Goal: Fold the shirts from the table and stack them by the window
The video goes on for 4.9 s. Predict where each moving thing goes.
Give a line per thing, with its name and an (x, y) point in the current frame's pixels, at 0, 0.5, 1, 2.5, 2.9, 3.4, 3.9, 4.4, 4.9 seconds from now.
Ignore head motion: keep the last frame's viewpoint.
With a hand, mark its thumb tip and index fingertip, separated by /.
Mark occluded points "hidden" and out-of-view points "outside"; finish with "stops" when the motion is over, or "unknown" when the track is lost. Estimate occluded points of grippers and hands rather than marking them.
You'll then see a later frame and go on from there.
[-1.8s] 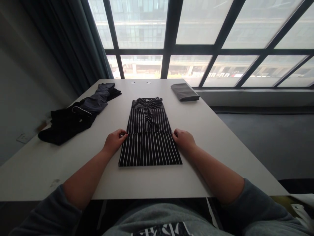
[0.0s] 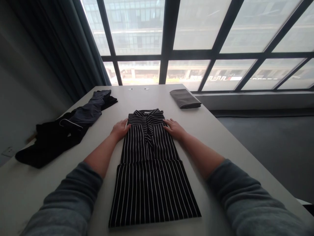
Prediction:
black shirt with white stripes: (149, 157) (149, 153) (148, 150) (150, 165) stops
left hand: (130, 125)/(129, 119) (135, 118)/(132, 109) (133, 112)/(131, 108) (145, 137)/(145, 132) (140, 136)/(139, 129) (127, 129)/(126, 128) (128, 126)/(127, 127) (138, 133)/(135, 127) (135, 154)/(137, 143)
right hand: (164, 127)/(164, 120) (159, 115)/(158, 111) (161, 111)/(159, 106) (159, 135)/(156, 126) (154, 137)/(156, 128) (166, 128)/(165, 125) (167, 125)/(166, 126) (154, 137)/(155, 127) (166, 150)/(160, 140)

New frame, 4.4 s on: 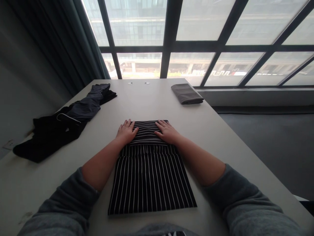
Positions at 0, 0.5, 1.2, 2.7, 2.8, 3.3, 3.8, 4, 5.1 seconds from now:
black shirt with white stripes: (149, 161) (149, 161) (150, 159) (151, 149) stops
left hand: (138, 128)/(135, 122) (135, 150)/(137, 138) (109, 196)/(124, 190) (130, 134)/(131, 130) (141, 137)/(141, 131) (141, 138)/(141, 131) (138, 138)/(138, 131) (136, 137)/(137, 130) (130, 131)/(131, 128)
right hand: (154, 132)/(155, 123) (165, 146)/(160, 136) (190, 193)/(176, 188) (169, 134)/(168, 127) (163, 138)/(160, 131) (159, 140)/(162, 130) (161, 139)/(164, 129) (164, 137)/(167, 129) (171, 132)/(173, 125)

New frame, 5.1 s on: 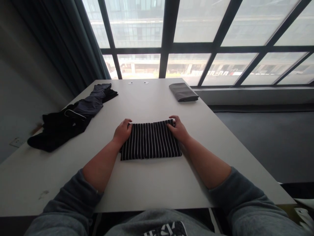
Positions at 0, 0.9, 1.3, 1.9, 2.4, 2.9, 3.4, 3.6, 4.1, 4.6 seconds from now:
black shirt with white stripes: (150, 140) (146, 143) (143, 146) (144, 137) (158, 79) (171, 83) (181, 88) (185, 89) stops
left hand: (130, 125)/(131, 122) (139, 131)/(141, 128) (134, 133)/(137, 131) (121, 132)/(121, 135) (117, 130)/(118, 133) (118, 130)/(117, 133) (118, 131)/(118, 133) (122, 132)/(122, 132) (139, 132)/(140, 126) (135, 135)/(135, 128)
right hand: (167, 125)/(169, 119) (161, 139)/(155, 130) (161, 142)/(154, 137) (158, 121)/(149, 120) (168, 70)/(164, 64) unknown

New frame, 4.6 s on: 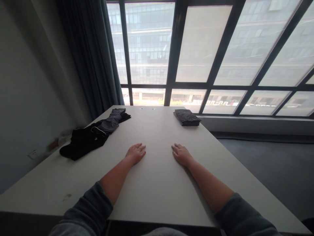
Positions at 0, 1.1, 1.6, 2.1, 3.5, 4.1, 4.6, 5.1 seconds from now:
dark gray polo shirt with white trim: (108, 124) hidden (123, 112) (164, 147) stops
right hand: (174, 152)/(172, 146) (174, 154)/(172, 148) (174, 154)/(172, 148) (165, 157)/(165, 144) (179, 142)/(179, 144) (178, 144)/(178, 143) (173, 150)/(172, 146) (173, 146)/(177, 147)

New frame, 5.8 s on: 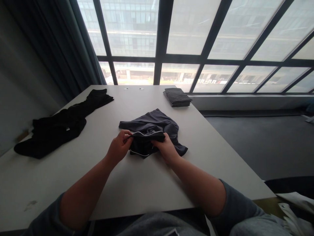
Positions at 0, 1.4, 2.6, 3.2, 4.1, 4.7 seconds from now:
left hand: (134, 138)/(132, 136) (134, 154)/(140, 150) (136, 142)/(138, 143) (132, 138)/(135, 138) (135, 144)/(137, 130) (139, 145)/(140, 146)
right hand: (151, 140)/(159, 137) (152, 140)/(158, 132) (148, 150)/(151, 143) (155, 141)/(152, 136) (156, 139)/(160, 123) (155, 142)/(155, 139)

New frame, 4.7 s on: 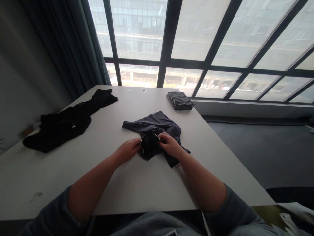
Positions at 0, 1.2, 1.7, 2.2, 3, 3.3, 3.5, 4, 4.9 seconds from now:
dark gray polo shirt with white trim: (155, 134) (151, 113) (157, 111) (162, 114) (157, 85) (152, 101) (162, 111) (150, 151) (148, 158)
left hand: (142, 145)/(143, 146) (130, 69)/(127, 75) outside unknown
right hand: (158, 143)/(157, 140) (199, 72)/(192, 80) (241, 16)/(219, 29) (286, 30)/(254, 25) outside outside unknown

